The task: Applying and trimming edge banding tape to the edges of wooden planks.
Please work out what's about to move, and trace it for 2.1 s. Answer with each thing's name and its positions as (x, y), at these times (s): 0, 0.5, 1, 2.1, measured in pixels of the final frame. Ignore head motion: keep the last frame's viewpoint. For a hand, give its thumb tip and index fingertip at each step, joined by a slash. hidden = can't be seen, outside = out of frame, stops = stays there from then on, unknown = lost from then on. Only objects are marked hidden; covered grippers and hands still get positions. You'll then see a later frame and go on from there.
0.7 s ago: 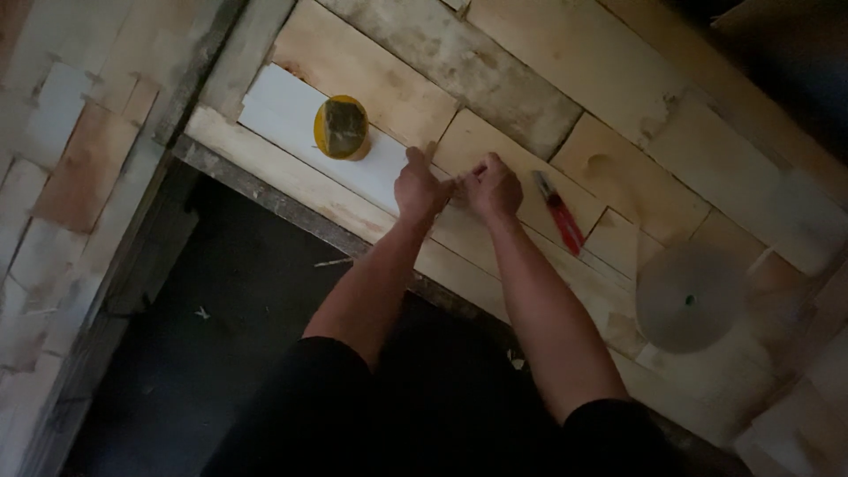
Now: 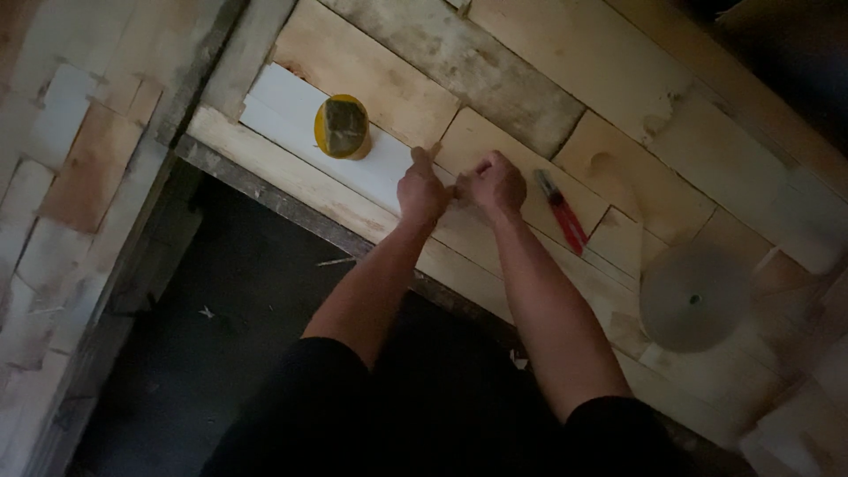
short strip of brown tape: (435, 152) (434, 148) (396, 172) (298, 255)
left hand: (462, 187)/(427, 154) (456, 187)/(425, 154) (415, 197)/(395, 183) (300, 265)/(298, 263)
right hand: (468, 174)/(480, 171) (472, 167)/(477, 166) (497, 147)/(503, 147) (512, 119)/(489, 124)

